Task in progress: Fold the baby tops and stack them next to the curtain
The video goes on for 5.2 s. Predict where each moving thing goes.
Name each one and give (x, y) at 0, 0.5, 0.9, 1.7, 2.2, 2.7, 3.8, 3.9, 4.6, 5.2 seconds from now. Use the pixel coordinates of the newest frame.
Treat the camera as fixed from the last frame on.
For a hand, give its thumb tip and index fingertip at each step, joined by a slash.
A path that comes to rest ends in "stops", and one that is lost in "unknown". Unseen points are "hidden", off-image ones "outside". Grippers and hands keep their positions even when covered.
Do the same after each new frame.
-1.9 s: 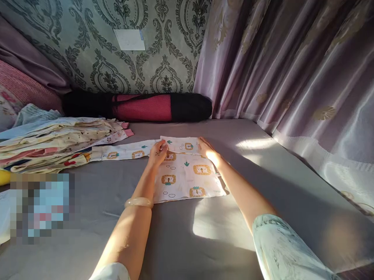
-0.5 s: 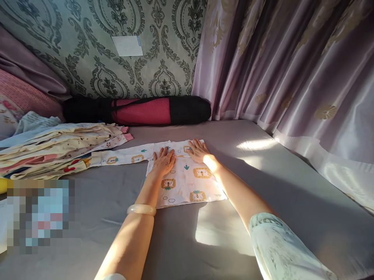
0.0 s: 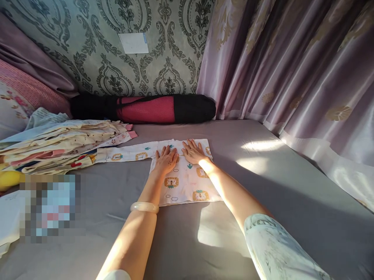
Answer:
left hand: (176, 155)/(176, 150) (169, 153)/(171, 147) (160, 153)/(164, 146) (159, 151)/(161, 144) (166, 154)/(172, 147) (168, 155)/(173, 152) (138, 147)/(137, 145) (130, 149)/(128, 147) (114, 157)/(99, 155) (114, 155)/(109, 154)
right hand: (183, 150)/(183, 143) (174, 149)/(175, 142) (171, 150)/(173, 143) (161, 151)/(161, 143) (173, 148)/(174, 141) (178, 145)/(179, 138) (198, 143)/(202, 137) (198, 145)/(202, 138) (198, 145)/(202, 139) (172, 146)/(169, 143)

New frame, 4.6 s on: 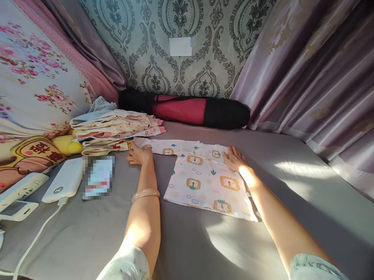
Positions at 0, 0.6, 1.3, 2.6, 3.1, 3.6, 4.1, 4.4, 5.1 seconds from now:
left hand: (145, 147)/(134, 142) (146, 145)/(142, 143) (147, 144)/(146, 139) (194, 131)/(191, 122) (216, 154)/(216, 143) (185, 136)/(186, 133) (186, 148)/(188, 141) (185, 152)/(188, 147) (185, 145)/(187, 140)
right hand: (224, 152)/(228, 147) (198, 148)/(194, 144) (183, 149)/(182, 147) (213, 144)/(206, 143) (221, 142)/(210, 146) (212, 148)/(210, 146) unknown

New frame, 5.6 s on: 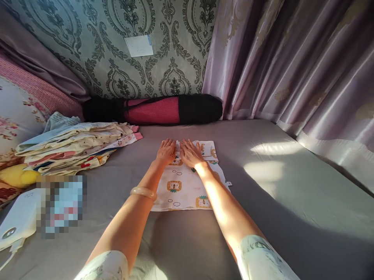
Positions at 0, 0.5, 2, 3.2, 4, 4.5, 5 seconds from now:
left hand: (174, 148)/(177, 142) (177, 150)/(176, 144) (176, 148)/(171, 143) (173, 150)/(171, 144) (186, 154)/(185, 147) stops
right hand: (182, 150)/(180, 143) (182, 152)/(180, 145) (197, 146)/(204, 141) (201, 149)/(202, 142) (192, 153)/(188, 146) (189, 154)/(187, 146) (187, 152)/(185, 145)

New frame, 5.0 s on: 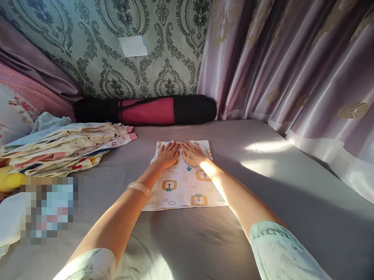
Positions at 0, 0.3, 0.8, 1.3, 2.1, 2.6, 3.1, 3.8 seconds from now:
left hand: (179, 151)/(179, 145) (171, 150)/(170, 145) (170, 153)/(167, 146) (153, 183)/(156, 171) (154, 211)/(158, 209) (154, 210)/(159, 209) (155, 210)/(156, 213) (151, 196)/(155, 195)
right hand: (182, 151)/(180, 144) (193, 148)/(191, 141) (194, 151)/(193, 143) (215, 181)/(206, 172) (220, 206)/(216, 208) (221, 207)/(215, 207) (219, 200)/(216, 202) (217, 197)/(211, 193)

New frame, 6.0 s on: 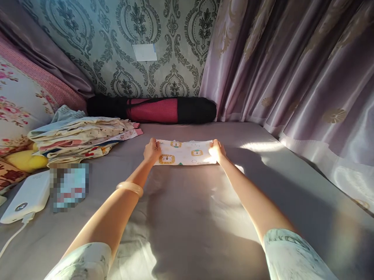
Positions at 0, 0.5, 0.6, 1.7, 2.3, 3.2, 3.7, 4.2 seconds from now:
left hand: (158, 143)/(158, 143) (159, 141)/(158, 142) (160, 141)/(158, 142) (180, 146)/(178, 140) (180, 150)/(178, 143) (169, 148)/(164, 143) (170, 147)/(165, 143) (171, 146)/(167, 141)

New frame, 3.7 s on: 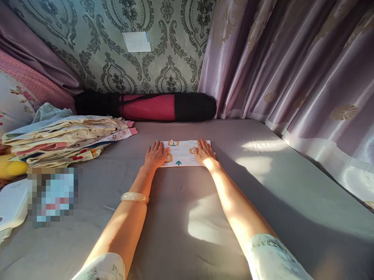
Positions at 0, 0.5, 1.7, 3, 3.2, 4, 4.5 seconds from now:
left hand: (167, 148)/(162, 143) (168, 147)/(163, 142) (178, 152)/(175, 145) (169, 146)/(173, 140) (160, 144)/(162, 138) (148, 144)/(151, 141) (149, 144)/(151, 142)
right hand: (195, 148)/(198, 141) (193, 147)/(196, 140) (187, 150)/(189, 143) (181, 150)/(181, 143) (174, 150)/(176, 142) (166, 149)/(169, 142) (165, 149)/(169, 142)

